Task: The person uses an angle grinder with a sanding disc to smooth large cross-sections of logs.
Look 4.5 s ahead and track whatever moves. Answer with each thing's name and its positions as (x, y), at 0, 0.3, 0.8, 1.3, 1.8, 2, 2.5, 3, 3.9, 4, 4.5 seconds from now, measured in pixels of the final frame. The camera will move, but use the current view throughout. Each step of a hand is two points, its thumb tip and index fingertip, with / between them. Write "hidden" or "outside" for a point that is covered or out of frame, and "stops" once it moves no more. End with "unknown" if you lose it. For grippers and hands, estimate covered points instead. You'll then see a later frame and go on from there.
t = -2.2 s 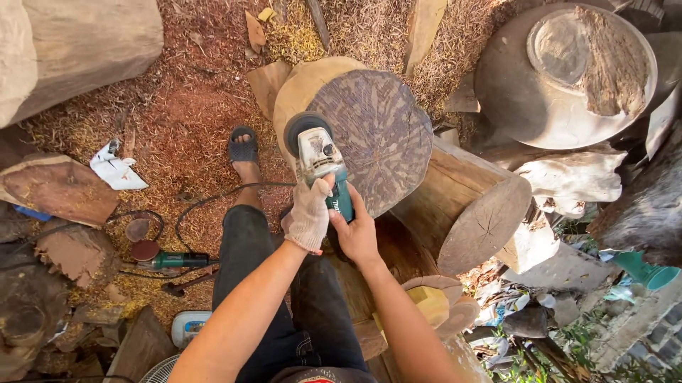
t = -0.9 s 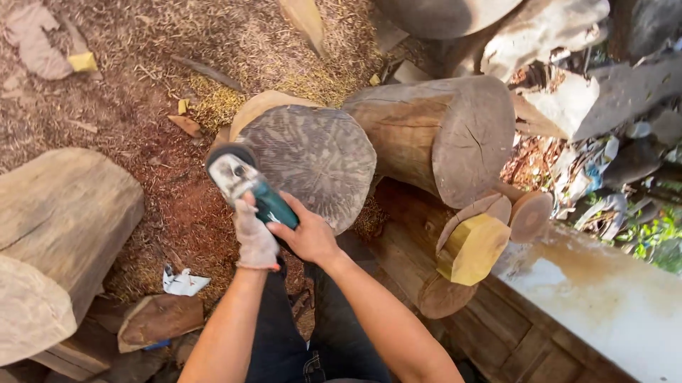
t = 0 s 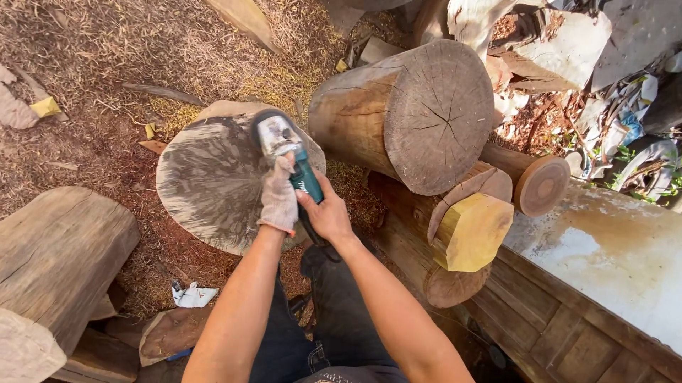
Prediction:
teal and silver angle grinder with sanding disc: (288, 157) (272, 156) (217, 153) (309, 153) (332, 187) (306, 154) (337, 203) (335, 183) (307, 163) (298, 160) (287, 162)
left hand: (287, 155)/(292, 157) (270, 157)/(273, 156) (205, 152)/(213, 148) (311, 152)/(315, 162) (338, 192)/(339, 194) (313, 158)/(315, 160) (344, 209)/(345, 208) (344, 191)/(345, 195) (315, 171)/(319, 177) (307, 164)/(311, 172) (294, 166)/(299, 170)
right hand: (296, 194)/(312, 171) (279, 194)/(295, 168) (233, 190)/(248, 159) (317, 191)/(329, 170) (339, 222)/(350, 200) (320, 193)/(332, 170) (347, 236)/(358, 215) (346, 223)/(355, 203) (322, 203)/(332, 181) (317, 199)/(328, 176) (304, 200)/(315, 176)

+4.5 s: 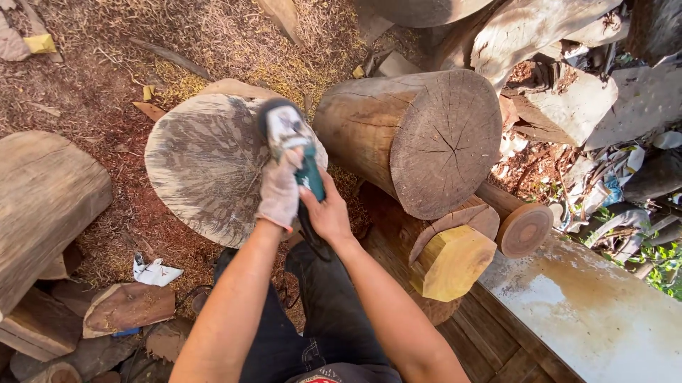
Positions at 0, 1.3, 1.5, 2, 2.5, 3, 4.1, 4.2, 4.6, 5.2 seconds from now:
teal and silver angle grinder with sanding disc: (292, 147) (302, 235) (314, 194) (284, 221) (248, 246) (294, 248) (274, 258) (272, 259) (261, 253) (250, 254)
left hand: (300, 153)/(303, 157) (308, 246)/(310, 239) (315, 203)/(318, 200) (283, 222)/(286, 230) (248, 251)/(252, 244) (296, 259)/(300, 252) (282, 273)/(287, 265) (280, 272)/(285, 265) (267, 271)/(275, 264) (259, 268)/(266, 261)
right hand: (303, 190)/(319, 167) (307, 276)/(323, 251) (314, 239)/(327, 218) (290, 264)/(304, 240) (258, 286)/(275, 258) (296, 287)/(310, 264) (288, 295)/(299, 270) (285, 297)/(299, 271) (279, 291)/(293, 265) (268, 294)/(281, 266)

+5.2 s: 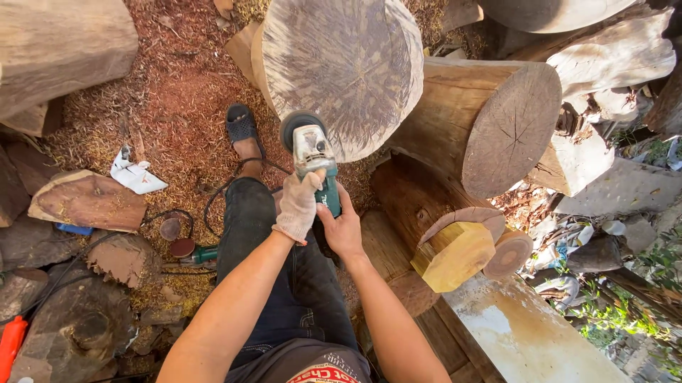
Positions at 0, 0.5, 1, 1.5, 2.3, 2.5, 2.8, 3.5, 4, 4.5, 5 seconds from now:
teal and silver angle grinder with sanding disc: (313, 160) (301, 153) (290, 152) (292, 132) (304, 130) (323, 91) (318, 112) (397, 116) (377, 62) (397, 121) (400, 164)
left hand: (323, 176)/(326, 174) (310, 167)/(314, 175) (299, 168)/(305, 165) (299, 147)/(304, 154) (314, 143)/(317, 150) (330, 104)/(331, 107) (327, 122)/(330, 123) (407, 120)/(399, 128) (386, 64)/(381, 80) (405, 132)/(396, 145) (412, 175)/(407, 180)
right hand: (320, 207)/(337, 184) (310, 202)/(327, 178) (301, 202)/(318, 177) (302, 186)/(321, 163) (314, 175)/(334, 154) (323, 146)/(342, 126) (322, 155)/(341, 139) (380, 152)/(384, 147) (367, 106)/(382, 101) (390, 165)/(400, 153) (394, 205)/(403, 191)

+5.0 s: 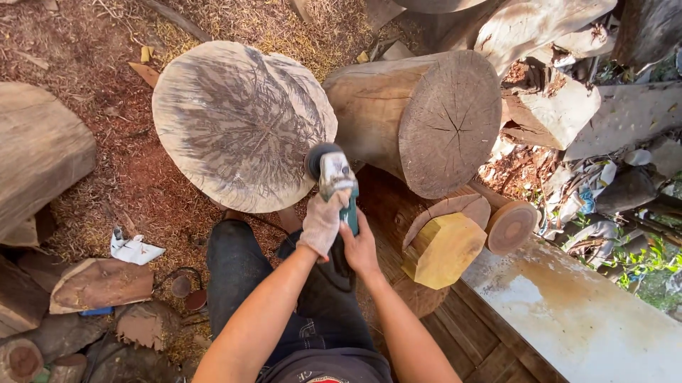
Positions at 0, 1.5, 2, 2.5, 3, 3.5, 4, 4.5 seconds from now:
teal and silver angle grinder with sanding disc: (336, 183) (304, 118) (304, 216) (320, 173) (260, 222) (322, 161) (253, 226) (286, 174)
left hand: (345, 192)/(345, 197) (314, 126)/(319, 139) (316, 229)/(318, 224) (329, 187)/(331, 183) (273, 229)/(279, 220) (332, 175)/(336, 176) (265, 234)/(267, 222) (299, 185)/(305, 189)
right hand: (341, 223)/(350, 206) (318, 166)/(327, 151) (318, 254)/(328, 229) (327, 217)/(334, 199) (287, 253)/(297, 218) (335, 206)/(344, 185) (283, 255)/(289, 216) (302, 215)/(315, 183)

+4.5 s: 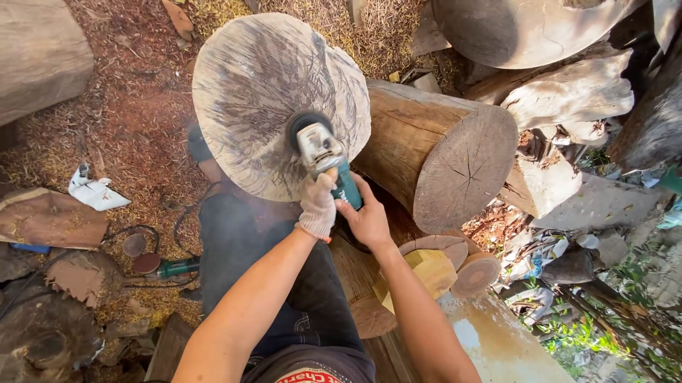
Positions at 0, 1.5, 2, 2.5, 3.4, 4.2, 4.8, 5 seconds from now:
teal and silver angle grinder with sanding disc: (325, 157) (348, 157) (273, 75) (321, 132) (285, 92) (312, 110) (259, 119) (285, 115)
left hand: (333, 172)/(335, 177) (354, 171)/(346, 167) (260, 72)/(262, 72) (324, 142)/(321, 138) (275, 99)/(278, 96) (310, 120)/(304, 120) (255, 127)/(257, 123) (269, 131)/(257, 140)
right hand: (333, 203)/(351, 175) (322, 186)/(334, 184) (263, 120)/(284, 116) (292, 165)/(309, 162) (268, 137)/(288, 133) (295, 149)/(310, 145) (245, 166)/(270, 152) (272, 161)/(294, 152)

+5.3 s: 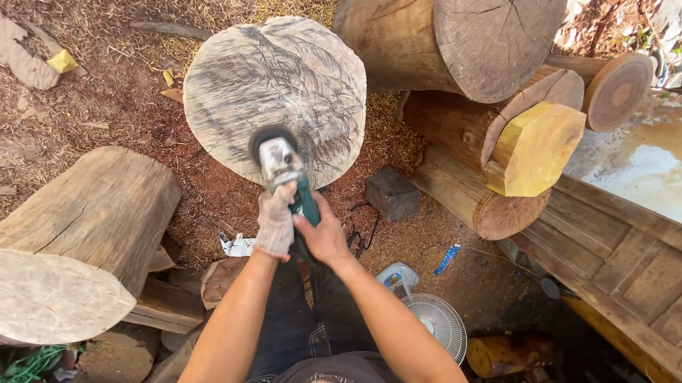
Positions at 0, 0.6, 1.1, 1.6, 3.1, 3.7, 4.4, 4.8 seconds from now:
teal and silver angle grinder with sanding disc: (285, 173) (304, 148) (271, 171) (255, 167) (321, 183) (319, 192) (293, 196) (320, 183)
left hand: (292, 183)/(288, 177) (311, 165)/(312, 167) (281, 188)/(282, 179) (264, 184)/(269, 177) (326, 196)/(328, 196) (324, 200)/(324, 196) (296, 203)/(299, 198) (320, 194)/(319, 196)
right hand: (294, 218)/(310, 190) (309, 199)/(325, 175) (285, 220)/(303, 190) (269, 217)/(289, 186) (326, 230)/(343, 204) (328, 230)/(343, 208) (308, 237)/(325, 211) (326, 226)/(343, 207)

